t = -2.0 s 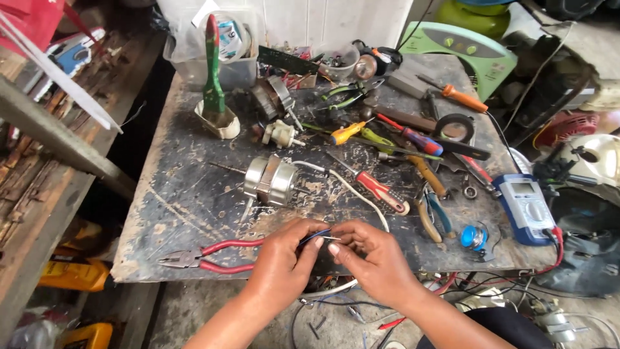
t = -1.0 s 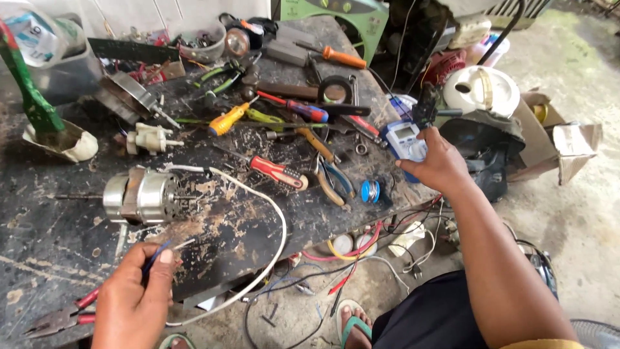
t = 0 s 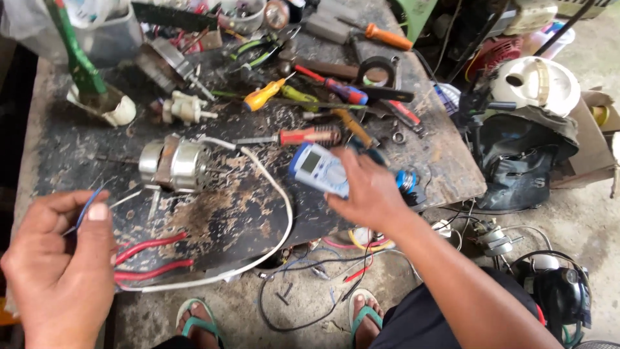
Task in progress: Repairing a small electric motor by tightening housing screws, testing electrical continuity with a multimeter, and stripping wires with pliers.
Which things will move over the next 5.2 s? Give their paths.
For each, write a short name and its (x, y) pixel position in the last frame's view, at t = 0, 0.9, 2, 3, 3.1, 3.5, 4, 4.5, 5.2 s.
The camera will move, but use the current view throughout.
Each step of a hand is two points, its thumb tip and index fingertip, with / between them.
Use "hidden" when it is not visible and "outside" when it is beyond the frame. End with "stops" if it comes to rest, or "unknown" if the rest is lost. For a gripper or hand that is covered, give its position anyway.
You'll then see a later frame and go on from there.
blue and white multimeter: (322, 172) (314, 150) (321, 165) (316, 162) (315, 163) stops
white motor cable with thin wires: (289, 225) (246, 265) (312, 216) (325, 202) (325, 205) (325, 205) (328, 208) (311, 222) (307, 213)
red test probe: (356, 274) (356, 274) (356, 274) (356, 274) (356, 274) (356, 274) (356, 274) (356, 274) (369, 297)
left hand: (98, 204)/(97, 197) (155, 220)/(155, 204) (266, 216)/(266, 193) (313, 223)/(317, 196) (312, 222)/(317, 196) (312, 228)/(315, 195) (303, 245)/(301, 204) (229, 284)/(230, 230) (189, 273)/(193, 242)
right hand: (332, 192)/(334, 155) (315, 175)/(334, 138) (330, 179)/(321, 168) (318, 169)/(337, 179) (324, 168)/(341, 172) (324, 165)/(338, 166) (343, 166)/(352, 168) (381, 305)/(381, 304) (363, 293)/(351, 285)

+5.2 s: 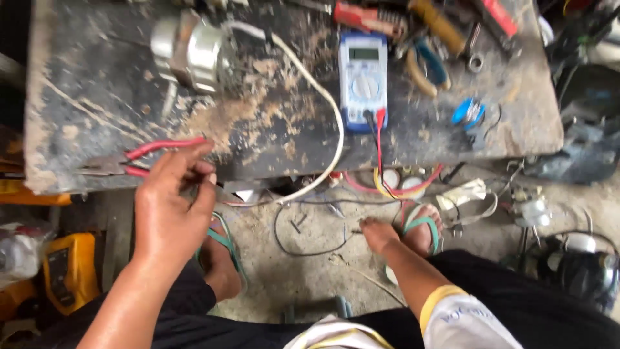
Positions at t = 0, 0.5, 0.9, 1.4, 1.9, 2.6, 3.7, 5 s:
white motor cable with thin wires: (340, 136) (343, 132) (358, 126) (347, 85) (358, 94) (363, 103) (367, 103) (383, 103)
black test probe: (360, 232) (355, 245) (351, 207) (338, 103) (351, 128) (374, 110) (339, 126) (348, 124)
red test probe: (382, 240) (390, 259) (394, 228) hidden hidden hidden hidden (372, 109)
left hand: (207, 177)/(213, 145) (247, 140)/(248, 106) (268, 114)/(272, 83) (299, 100)/(292, 61) (314, 142)/(292, 59) (265, 147)/(273, 127) (301, 148)/(308, 147) (311, 148)/(315, 147)
right hand: (376, 235)/(364, 226) (368, 244)/(366, 240) (376, 232)/(389, 230) (355, 127)/(352, 114) (325, 147)/(323, 145) (344, 125)/(345, 126) (318, 143)/(324, 149) (325, 138)/(326, 139)

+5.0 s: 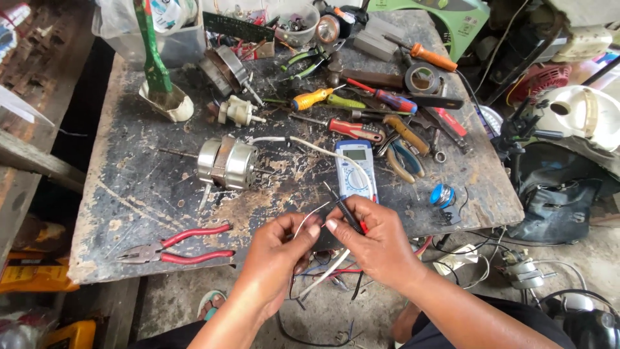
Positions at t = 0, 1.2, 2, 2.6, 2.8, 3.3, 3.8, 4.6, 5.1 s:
red test probe: (363, 226) (388, 204) stops
large metal tin snips: (392, 116) (409, 93) (408, 71) (530, 82) (479, 126) (415, 179) (334, 210) (336, 224) (346, 212)
left hand: (316, 228)/(319, 227) (286, 193)/(285, 196) (283, 181)/(280, 181) (278, 182)/(274, 185) (276, 183)/(271, 186) (273, 183)/(270, 186) (278, 187)/(271, 185) (279, 188)/(278, 196) (271, 189)/(271, 190)
right hand: (328, 221)/(329, 221) (432, 124)/(428, 103) (455, 103)/(462, 100) (472, 177)/(471, 166) (445, 211)/(439, 171) (399, 225)/(418, 189) (352, 242)/(345, 192) (342, 257)/(332, 209) (347, 250)/(330, 217)

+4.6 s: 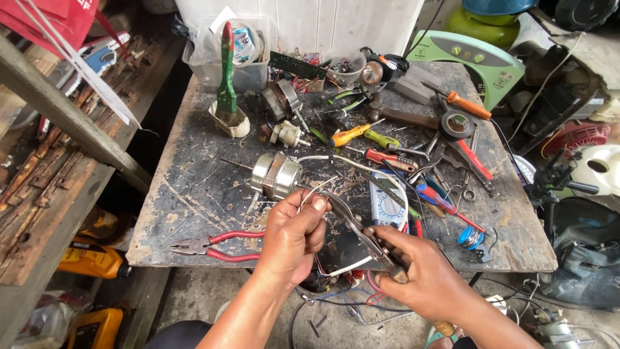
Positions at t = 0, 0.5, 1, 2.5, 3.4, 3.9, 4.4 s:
white motor cable with thin wires: (405, 208) (411, 209) (408, 207) (407, 213) (395, 221) (396, 223) (393, 215)
large metal tin snips: (370, 242) (386, 231) (370, 228) (444, 155) (384, 187) (379, 203) (373, 216)
left hand: (325, 201)/(323, 208) (317, 201)/(317, 202) (326, 208)/(318, 207) (321, 203)/(322, 206) (306, 195)/(324, 200) (318, 206)/(330, 221) (323, 206)/(332, 207)
right hand: (373, 275)/(367, 229) (379, 267)/(365, 235) (377, 269)/(380, 216) (424, 181)/(458, 144) (399, 221)/(392, 173) (391, 234)/(388, 194) (396, 247)/(396, 211)

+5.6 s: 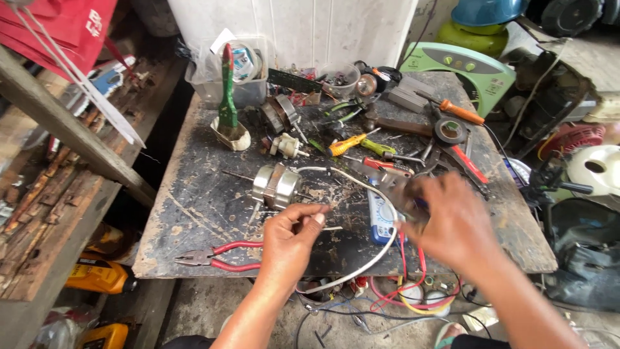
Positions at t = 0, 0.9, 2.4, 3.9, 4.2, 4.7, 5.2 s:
white motor cable with thin wires: (395, 221) (385, 226) (386, 229) (389, 225) (390, 222) (382, 216) (382, 214)
black test probe: hidden hidden hidden (346, 240) (355, 236) (368, 229) (359, 233)
large metal tin snips: (405, 197) (439, 159) stops
long thin green and black blade: hidden (385, 197) (377, 156) stops
left hand: (323, 217)/(328, 209) (262, 192)/(268, 185) (298, 213)/(302, 202) (323, 213)/(317, 218) (331, 217)/(336, 213) (339, 227)/(345, 231) (344, 231)/(354, 233)
right hand: (400, 228)/(417, 192) (420, 236)/(415, 229) (408, 200)/(414, 190) (354, 253)/(338, 227) (352, 239)/(347, 229) (357, 227)/(349, 224) (351, 226)/(353, 223)

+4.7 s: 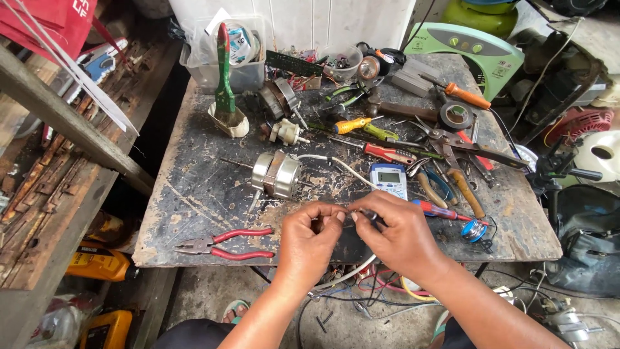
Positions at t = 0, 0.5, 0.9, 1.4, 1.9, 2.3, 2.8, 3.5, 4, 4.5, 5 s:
white motor cable with thin wires: (383, 204) (383, 202) (390, 217) (382, 216) (390, 214) (390, 216) (390, 214) (390, 210) (415, 228) (398, 218) (387, 211)
black test probe: (368, 217) (360, 221) (399, 176) hidden hidden hidden hidden hidden hidden hidden hidden
large metal tin snips: (444, 143) (444, 143) (444, 143) (444, 143) (444, 143) (454, 148) (449, 136) (394, 253) (478, 326) (431, 287) (431, 135)
left hand: (339, 215)/(345, 219) (345, 218)/(354, 220) (345, 228)/(356, 228) (313, 209)/(317, 208) (306, 208)/(308, 209) (311, 206)/(313, 203) (315, 202)/(316, 195) (317, 210)/(319, 211) (334, 241)/(340, 243) (332, 218)/(334, 216) (317, 197)/(323, 194)
right hand: (357, 214)/(349, 211) (351, 214)/(353, 211) (389, 177)/(387, 169) (361, 212)/(354, 198) (404, 160)/(424, 141) (435, 187)/(459, 131) (454, 187)/(460, 134) (385, 259)/(380, 208) (391, 273)/(382, 225) (396, 278)/(377, 226) (421, 164)/(446, 133)

